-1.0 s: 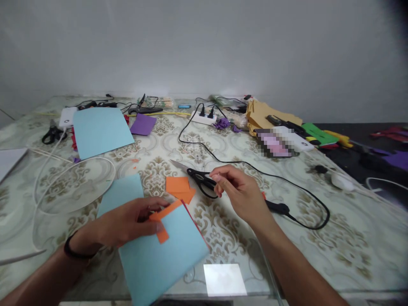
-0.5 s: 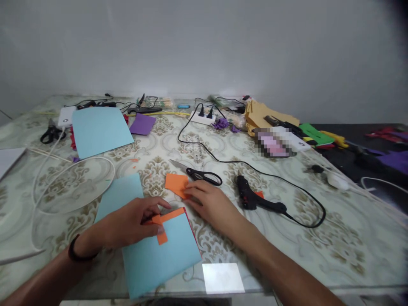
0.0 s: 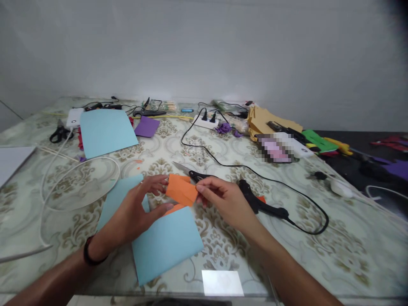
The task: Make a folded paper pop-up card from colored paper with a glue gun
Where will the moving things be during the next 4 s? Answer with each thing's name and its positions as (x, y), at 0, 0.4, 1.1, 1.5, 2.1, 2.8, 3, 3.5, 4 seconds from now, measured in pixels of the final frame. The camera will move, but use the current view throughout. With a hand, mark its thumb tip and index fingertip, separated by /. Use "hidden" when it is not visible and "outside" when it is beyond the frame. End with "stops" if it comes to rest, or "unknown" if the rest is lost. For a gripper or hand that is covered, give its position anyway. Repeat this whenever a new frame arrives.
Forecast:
small orange paper piece: (182, 190) (176, 196) (179, 202) (179, 204) (177, 196) (177, 197) (176, 197) (177, 204) (182, 206)
left hand: (170, 203)/(168, 178) (169, 202)/(173, 187) (175, 201)/(173, 193) (174, 198)/(178, 197) (169, 191)/(166, 186) (175, 213)/(176, 204) (169, 198)/(166, 190) (173, 207)/(176, 195) (177, 212)/(189, 199)
right hand: (196, 186)/(195, 191) (182, 206)/(174, 191) (183, 202)/(180, 186) (183, 198)/(181, 195) (186, 209)/(180, 186) (184, 220)/(183, 199) (191, 210)/(178, 205) (180, 217)/(178, 217) (178, 210)/(181, 196)

